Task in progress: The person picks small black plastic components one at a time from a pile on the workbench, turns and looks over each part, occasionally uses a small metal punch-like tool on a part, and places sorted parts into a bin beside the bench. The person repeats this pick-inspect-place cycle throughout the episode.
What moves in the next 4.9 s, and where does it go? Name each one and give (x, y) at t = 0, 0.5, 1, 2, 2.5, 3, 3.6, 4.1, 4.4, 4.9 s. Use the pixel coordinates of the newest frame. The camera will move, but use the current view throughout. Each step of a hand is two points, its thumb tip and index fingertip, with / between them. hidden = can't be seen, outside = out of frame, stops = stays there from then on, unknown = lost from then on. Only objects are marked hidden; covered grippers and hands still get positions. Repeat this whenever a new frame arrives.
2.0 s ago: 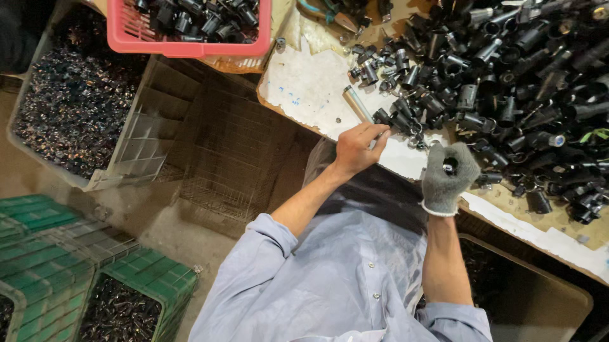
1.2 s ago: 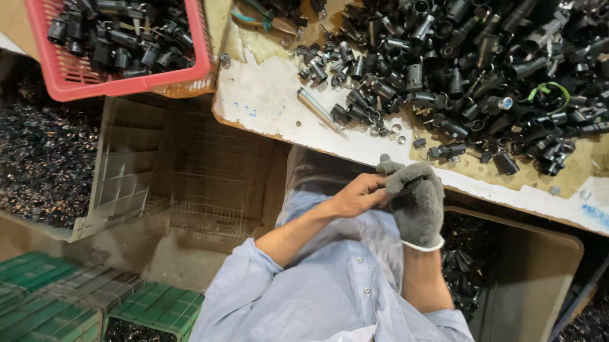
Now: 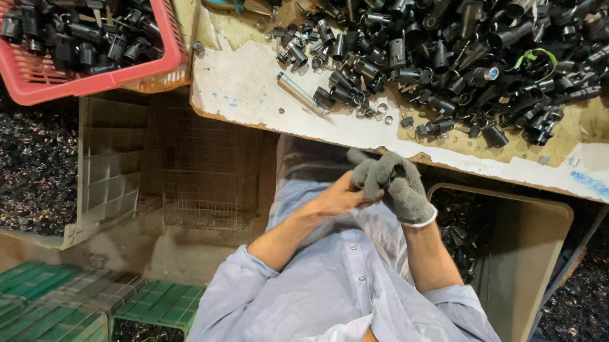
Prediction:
silver metal punch tool: (303, 96) (303, 96) (303, 96) (303, 96) (303, 96) (303, 96) (303, 96) (305, 95) (304, 106) (372, 135)
black cylindrical lock housing: (394, 175) (393, 179) (380, 196) (390, 175) (394, 152) (386, 140) (418, 172) (405, 147) (395, 128) (388, 126)
left hand: (383, 192)/(387, 182) (380, 192)/(383, 176) (376, 194)/(381, 174) (374, 186)/(371, 187) (335, 150)/(331, 140) (358, 184)/(356, 178) (321, 145)/(321, 142) (293, 99)/(297, 82) (297, 113)/(290, 100) (362, 160)/(367, 143)
right hand: (399, 186)/(383, 179) (382, 192)/(369, 175) (352, 197)/(359, 179) (408, 186)/(389, 165) (404, 150)/(399, 141) (370, 137)/(376, 133) (408, 166)/(407, 158) (386, 143)/(399, 136) (379, 124)/(390, 117) (379, 125)/(384, 114)

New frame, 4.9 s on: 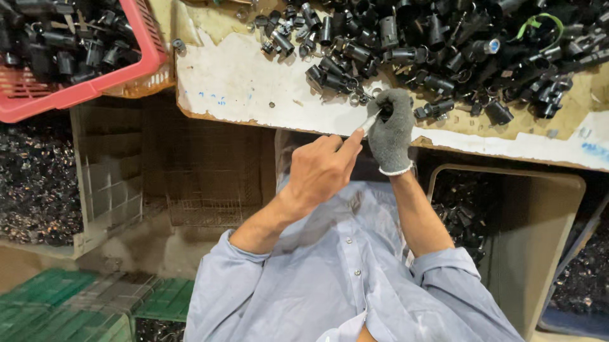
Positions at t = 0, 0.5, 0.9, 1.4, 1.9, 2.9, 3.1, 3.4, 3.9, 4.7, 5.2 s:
silver metal punch tool: (366, 123) (373, 122) (384, 118) hidden hidden (293, 68) (294, 69) (292, 64) (299, 65) (311, 65) (306, 70)
left hand: (359, 149)/(362, 132) (364, 148)/(369, 126) (373, 150)/(379, 120) (370, 135)/(376, 113) (383, 116)/(381, 108) (289, 72)/(286, 58) (289, 74)/(286, 58) (287, 71)/(284, 59) (299, 73)/(294, 60) (312, 69)/(306, 57) (308, 71)/(302, 58)
right hand: (376, 110)/(380, 99) (370, 109)/(378, 100) (377, 106)/(383, 101) (379, 107)/(388, 96) (381, 98)/(377, 86) (419, 89)/(424, 81) outside (520, 111)/(505, 97) (459, 150)/(472, 131) (348, 46)/(355, 11) (331, 99)/(341, 75)

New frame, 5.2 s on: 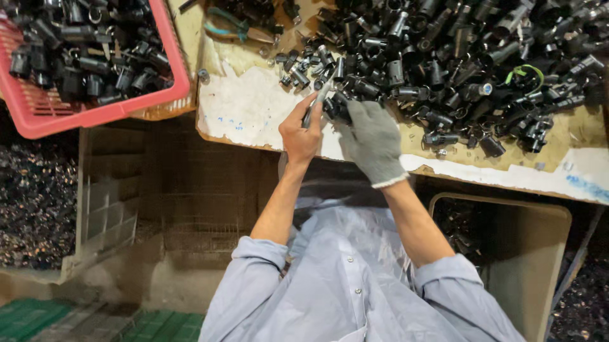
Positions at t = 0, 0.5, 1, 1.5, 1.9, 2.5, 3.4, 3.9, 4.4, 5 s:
silver metal punch tool: (318, 103) (317, 100) (315, 102) (322, 95) (324, 88) (320, 97) (314, 99) stops
black cylindrical lock housing: (339, 108) (397, 141) (405, 148) (359, 203) hidden hidden hidden hidden hidden hidden
right hand: (340, 129)/(350, 108) (381, 130)/(399, 131) (392, 127)/(399, 137) (356, 214)/(351, 199) (263, 204)/(252, 180) (349, 181)/(349, 177) (379, 130)/(388, 124) outside unknown

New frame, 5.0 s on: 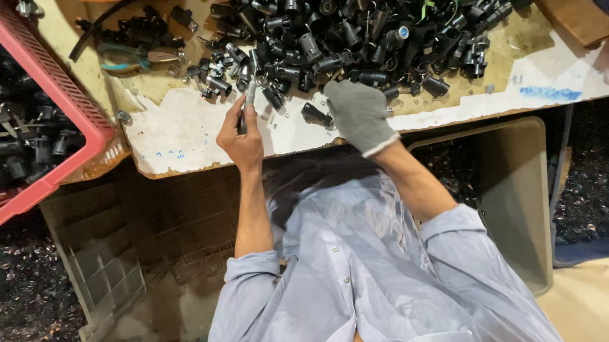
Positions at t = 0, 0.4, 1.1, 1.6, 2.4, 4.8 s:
silver metal punch tool: (247, 103) (253, 101) (248, 103) (248, 103) (248, 104) (231, 109)
left hand: (250, 107)/(243, 97) (252, 107)/(247, 99) (246, 107)/(242, 98) (245, 109)/(241, 99) (245, 108)/(242, 99) (224, 105)/(219, 96)
right hand: (333, 101)/(333, 98) (394, 113)/(396, 104) (376, 111)/(377, 104) (360, 120)/(367, 109) (359, 118)/(355, 110) unknown

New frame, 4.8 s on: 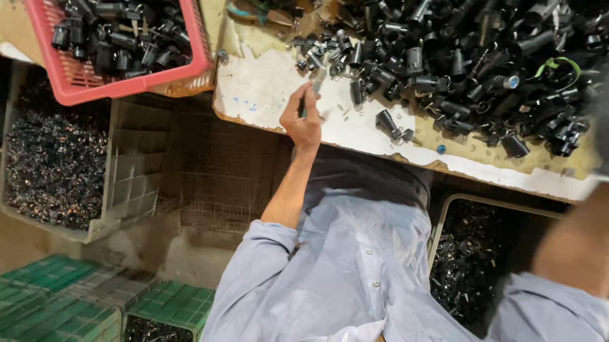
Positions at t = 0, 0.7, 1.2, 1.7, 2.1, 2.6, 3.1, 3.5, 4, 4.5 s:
silver metal punch tool: (314, 87) (316, 79) (336, 76) (335, 92) stops
small metal lock core: hidden hidden hidden (360, 162) (345, 168) (369, 174) (359, 169) (389, 184) (339, 171) hidden
black cylindrical lock housing: hidden hidden hidden hidden hidden hidden (438, 164) (401, 194) (402, 199) (417, 208)
left hand: (311, 82)/(309, 72) (318, 77)/(313, 66) (335, 94)/(331, 77) (364, 167)/(365, 153) (350, 170)/(352, 163) (362, 178)/(368, 167) (356, 169)/(356, 166) (385, 190)/(383, 180) (340, 164)/(346, 163) (391, 204)/(398, 189)

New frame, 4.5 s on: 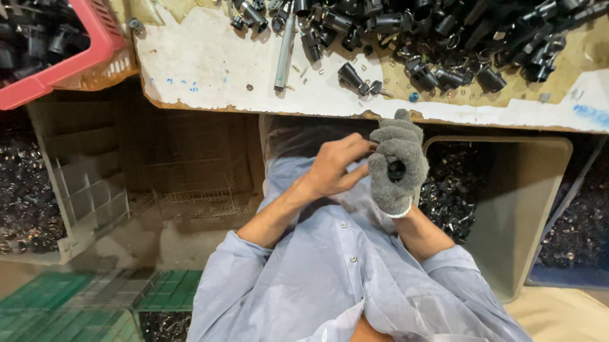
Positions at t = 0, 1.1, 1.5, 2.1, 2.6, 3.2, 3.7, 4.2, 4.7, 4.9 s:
black cylindrical lock housing: (396, 170) (369, 147) (404, 144) (379, 162) (354, 155) (347, 159) (409, 140) (383, 153) (366, 162) (361, 165)
small key with black head: hidden (320, 157) (298, 52) (300, 99) (302, 134) (322, 146) (338, 155) (343, 157) hidden hidden
left hand: (369, 165)/(373, 148) (337, 152)/(330, 150) (308, 75)/(312, 54) (358, 174)/(360, 165) (300, 136)/(315, 146) (338, 154)/(337, 135) (341, 158)/(335, 164) (350, 158)/(344, 165) (344, 172)/(345, 180) (339, 175)/(343, 174)
right hand: (370, 149)/(378, 146) (362, 157)/(361, 140) (383, 150)/(396, 127) (381, 151)/(370, 154) (345, 158)/(348, 141) (345, 167)/(350, 160) (386, 137)/(386, 139) (400, 113)/(394, 131) (382, 163)/(367, 155) (369, 180)/(354, 168)

